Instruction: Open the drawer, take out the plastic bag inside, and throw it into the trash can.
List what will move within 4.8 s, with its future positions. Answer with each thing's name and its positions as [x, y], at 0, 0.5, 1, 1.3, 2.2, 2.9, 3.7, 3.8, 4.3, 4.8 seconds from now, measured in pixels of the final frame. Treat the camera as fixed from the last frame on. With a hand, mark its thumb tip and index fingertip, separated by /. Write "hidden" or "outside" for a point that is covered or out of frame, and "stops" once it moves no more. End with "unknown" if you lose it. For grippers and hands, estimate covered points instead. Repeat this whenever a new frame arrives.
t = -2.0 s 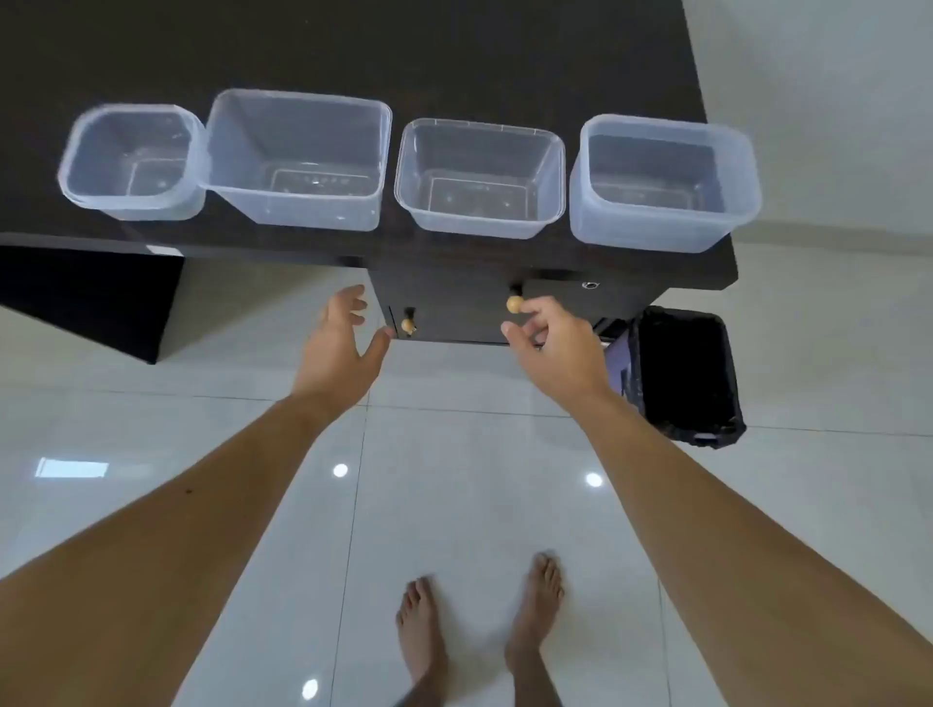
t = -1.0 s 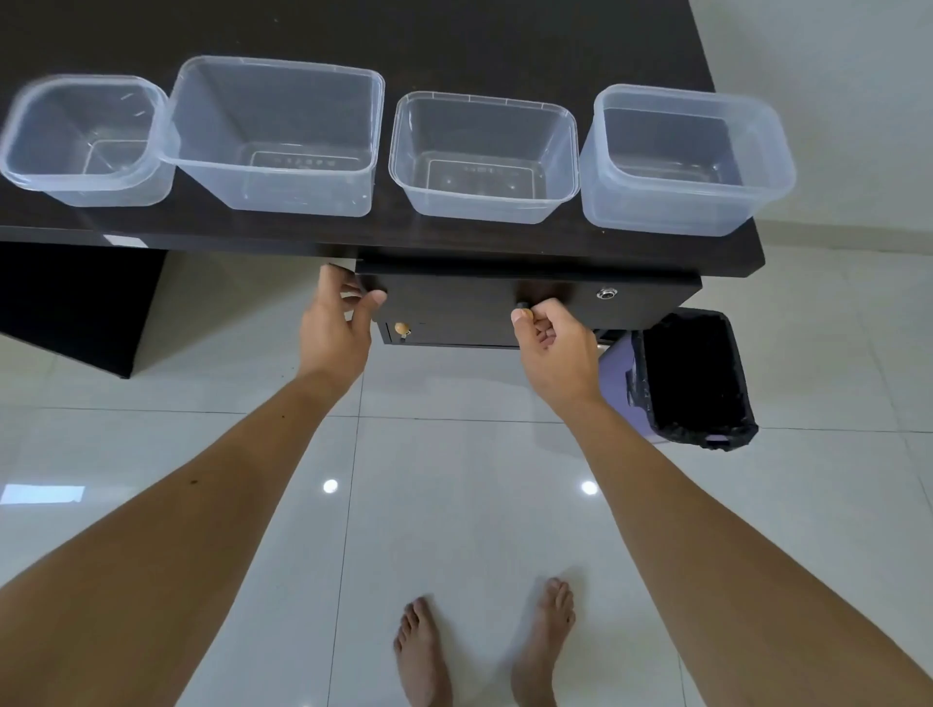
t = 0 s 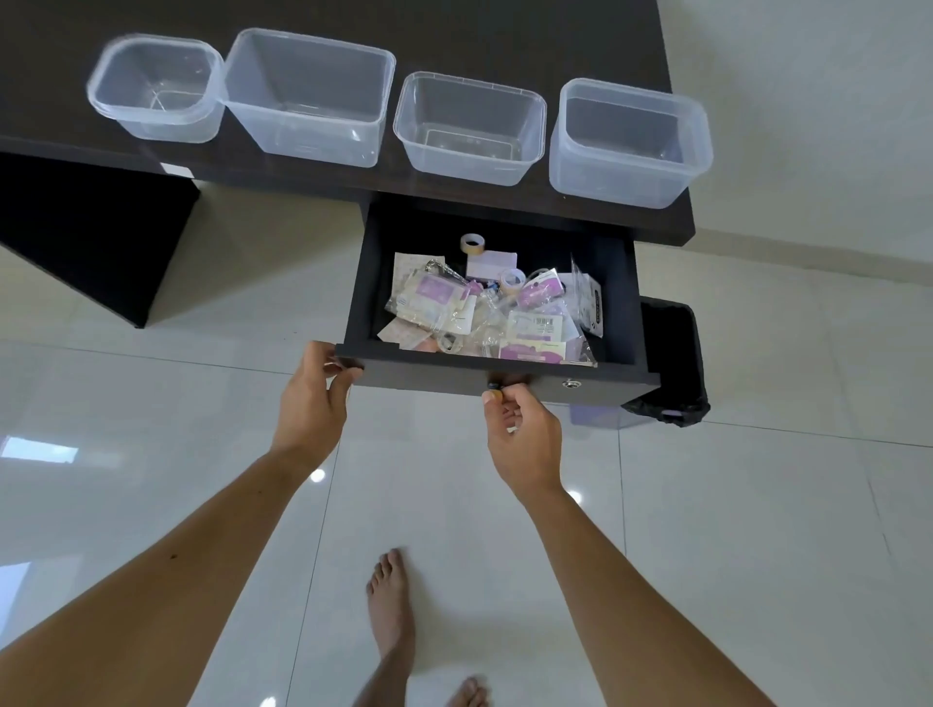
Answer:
dark drawer with wooden knob: [496, 309] [498, 328] [496, 316] stops
bunch of clear and purple plastic wrappers: [493, 315] [493, 315] [493, 315] [493, 315] [510, 329] [496, 329] [489, 317] [490, 315] [467, 325] [401, 317]
left hand: [348, 368]/[346, 360] [337, 398]/[337, 387] [361, 404]/[326, 368] [393, 349]/[370, 311] [491, 305]/[491, 296] [458, 310]/[456, 275] [423, 300]/[441, 284] [421, 292]/[435, 277] [461, 308]/[454, 279] [389, 291]/[384, 244]
right hand: [494, 393]/[495, 406] [492, 421]/[492, 430] [508, 425]/[513, 420] [571, 395]/[576, 391] [569, 312]/[565, 311] [546, 319]/[554, 301] [567, 293]/[575, 293] [571, 284]/[579, 280] [498, 295]/[504, 281] [455, 315]/[468, 297]

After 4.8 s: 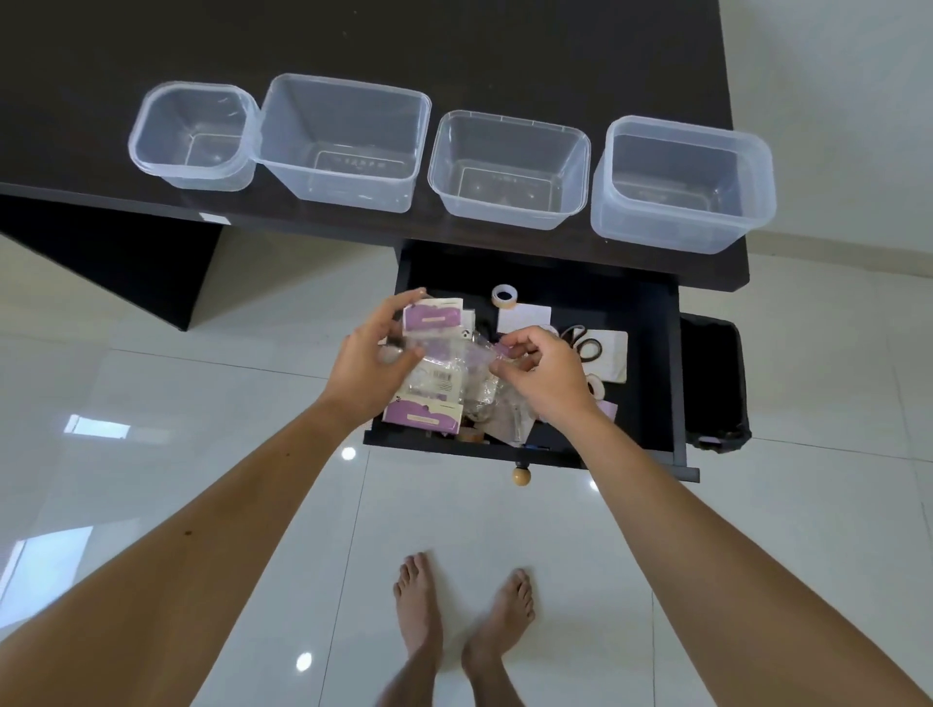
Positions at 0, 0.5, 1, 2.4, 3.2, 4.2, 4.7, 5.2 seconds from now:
bunch of clear and purple plastic wrappers: [434, 367] [418, 365] [435, 354] [397, 361] [384, 356] [430, 341] [452, 343] [418, 330]
left hand: [423, 344]/[418, 295] [404, 339]/[387, 277] [409, 333]/[416, 314] [383, 346]/[390, 323] [387, 356]/[373, 321] [417, 322]/[430, 317] [453, 341]/[452, 318] [398, 329]/[411, 306]
right hand: [490, 364]/[502, 344] [494, 367]/[503, 364] [549, 322]/[549, 316] [494, 380]/[497, 374] [452, 359]/[460, 351] [545, 308]/[534, 303] [493, 327]/[493, 316] [506, 392]/[519, 346]

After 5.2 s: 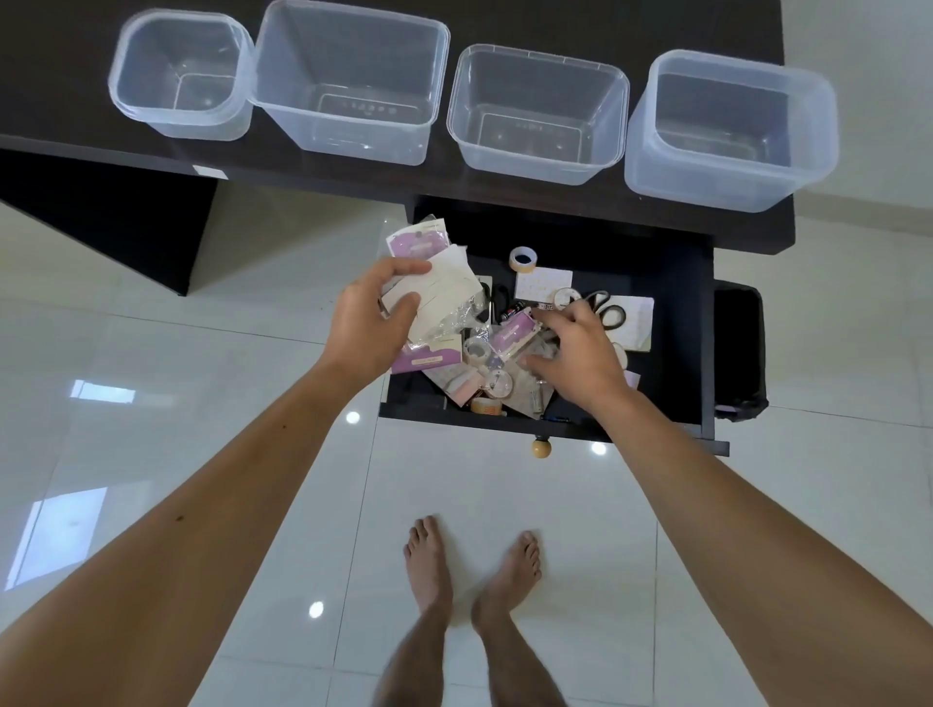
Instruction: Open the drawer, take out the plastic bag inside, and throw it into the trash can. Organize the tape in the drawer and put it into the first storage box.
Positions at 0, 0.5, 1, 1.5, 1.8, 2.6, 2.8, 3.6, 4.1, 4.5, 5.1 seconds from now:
bunch of clear and purple plastic wrappers: [433, 296] [452, 295] [616, 321] [770, 369] [807, 361] [803, 328] [774, 351] hidden hidden hidden hidden
left hand: [411, 295]/[425, 270] [429, 292]/[442, 265] [585, 314]/[596, 284] [759, 360]/[781, 302] [801, 354]/[792, 319] [786, 327]/[775, 291] [767, 335]/[735, 298] [731, 311]/[727, 276] [503, 342]/[504, 312] [544, 333]/[543, 302] [566, 310]/[562, 284]
right hand: [523, 361]/[536, 312] [571, 319]/[579, 317] [681, 333]/[692, 308] [783, 358]/[832, 326] [825, 359]/[853, 334] [815, 325]/[841, 315] [814, 333]/[836, 324] [768, 332]/[787, 309] [586, 347]/[594, 325] [593, 367]/[605, 341] [590, 375]/[595, 345]

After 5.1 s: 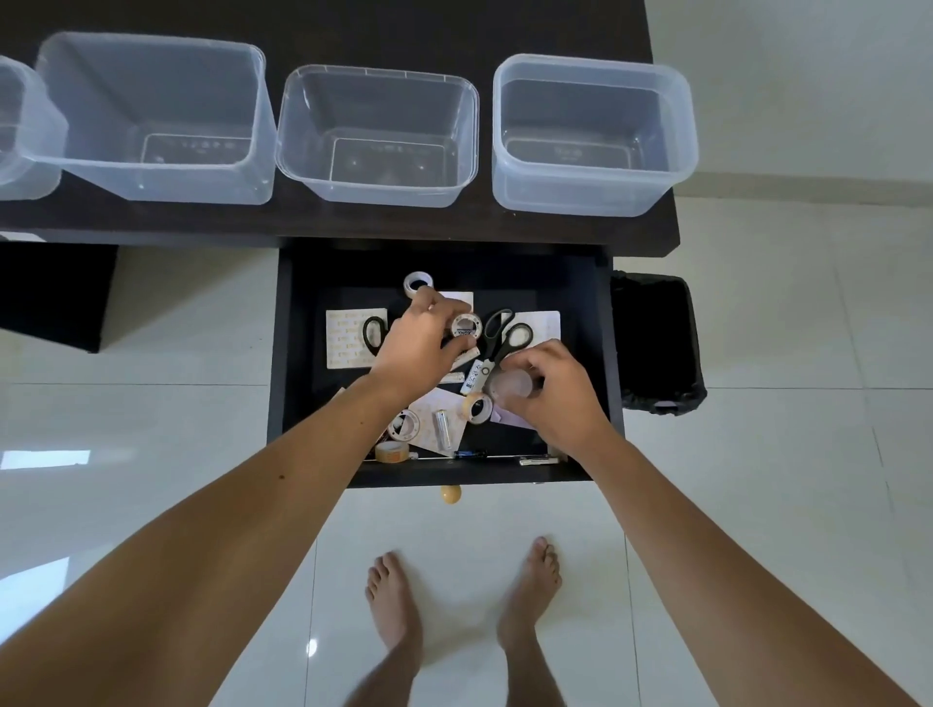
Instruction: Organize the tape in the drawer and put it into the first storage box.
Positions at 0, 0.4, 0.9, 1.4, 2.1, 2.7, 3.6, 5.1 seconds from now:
bunch of small tape rolls: [465, 327] [459, 324] [412, 323] [395, 317] [410, 286] [416, 294] [369, 384] [383, 433]
stack of small tape rolls: [513, 385] [512, 384] [510, 380] [493, 396] [486, 416] [487, 408] [427, 420] [484, 402]
left hand: [470, 335]/[464, 307] [461, 333]/[451, 304] [420, 321]/[428, 303] [413, 332]/[408, 298] [419, 300]/[412, 267] [423, 316]/[420, 281] [376, 400]/[386, 390] [359, 446]/[422, 441]
right hand: [502, 401]/[504, 369] [500, 412]/[499, 369] [498, 400]/[495, 370] [488, 418]/[465, 387] [485, 435]/[464, 408] [486, 428]/[468, 400] [414, 439]/[402, 411] [475, 428]/[461, 394]

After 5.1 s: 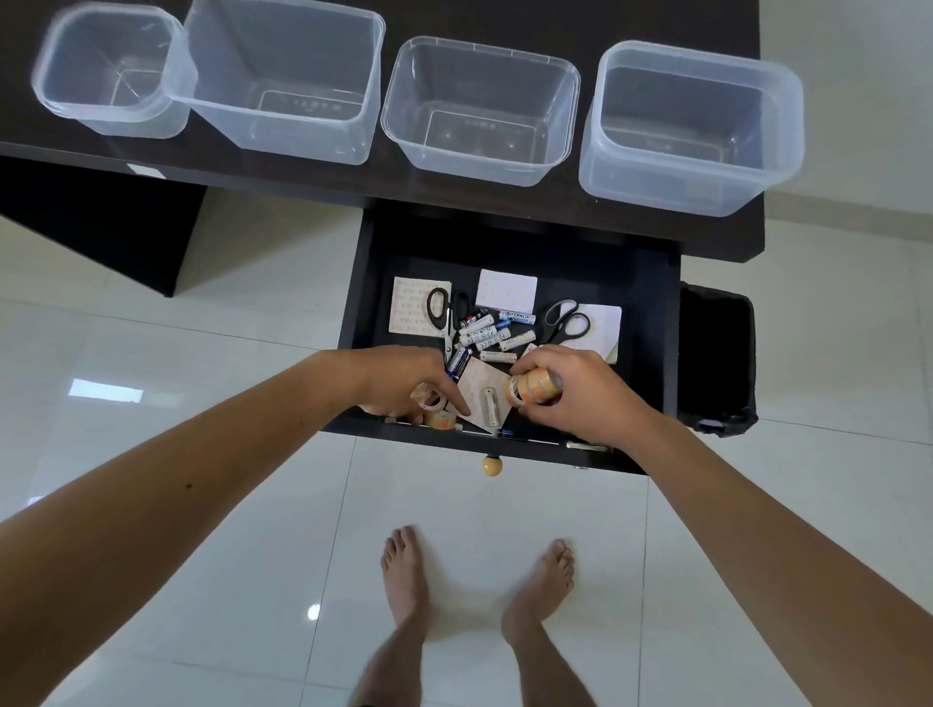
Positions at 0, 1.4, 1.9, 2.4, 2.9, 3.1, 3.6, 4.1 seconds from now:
bunch of small tape rolls: [432, 402] [396, 338] [148, 228] [52, 39] [84, 48] [120, 94] stops
stack of small tape rolls: [534, 386] [497, 346] [265, 212] [145, 42] [149, 67] [152, 84] stops
large clear rectangular box: [280, 76] [280, 76] [280, 76] [280, 76] [273, 103] [287, 116] stops
left hand: [408, 410]/[469, 415] [394, 352]/[413, 318] [124, 232]/[125, 189] [31, 31]/outside [79, 44]/outside [87, 55]/outside [101, 61]/outside [295, 209]/[293, 170]
right hand: [523, 409]/[513, 375] [467, 369]/[456, 331] [207, 246]/[185, 194] [92, 55]/[75, 10] [85, 57]/outside [75, 48]/outside [140, 52]/[120, 0] [371, 231]/[359, 195]

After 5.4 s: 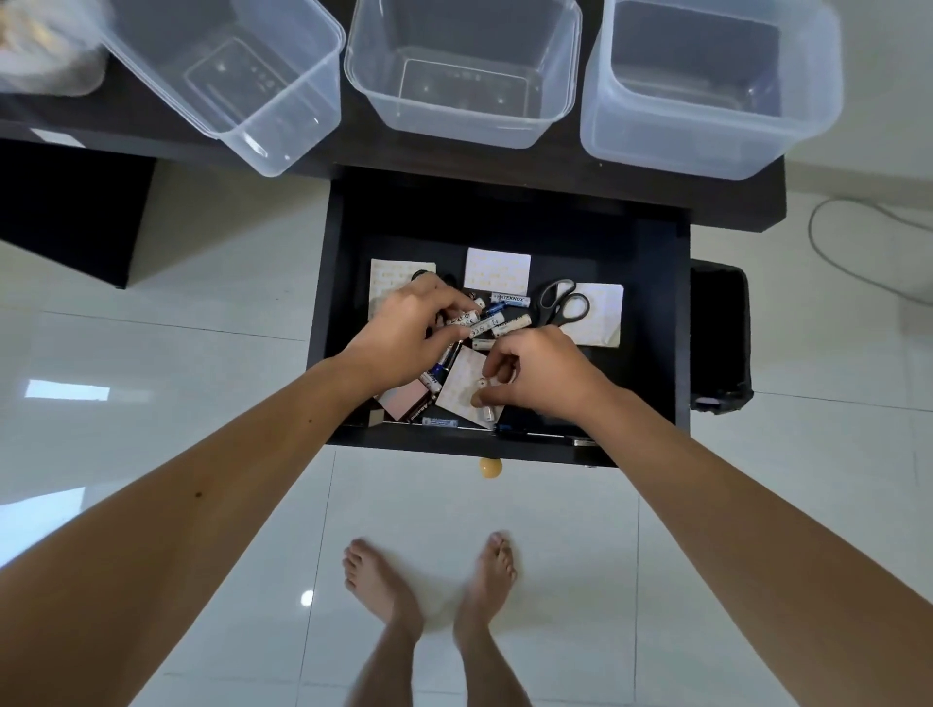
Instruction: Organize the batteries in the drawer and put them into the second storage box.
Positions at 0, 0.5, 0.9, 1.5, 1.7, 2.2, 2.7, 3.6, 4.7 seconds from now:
handful of AA batteries: [464, 315] [457, 300] [450, 301] [444, 296] [439, 292] [432, 293] [437, 301] [467, 310] [440, 325]
handful of white AA batteries: [487, 399] [538, 334] [522, 325] [540, 324] [541, 327] [513, 324] [513, 326] [546, 310] [543, 332]
left hand: [461, 329]/[471, 306] [451, 308]/[460, 290] [466, 315]/[465, 293] [457, 300]/[462, 295] [451, 294]/[452, 288] [441, 295]/[464, 266] [452, 303]/[455, 299] [471, 315]/[471, 307] [471, 333]/[456, 320]
right hand: [473, 403]/[489, 378] [531, 345]/[520, 342] [505, 342]/[507, 324] [504, 346]/[518, 338] [511, 337]/[521, 330] [490, 332]/[487, 328] [494, 334]/[498, 328] [513, 334]/[527, 320] [519, 352]/[530, 340]

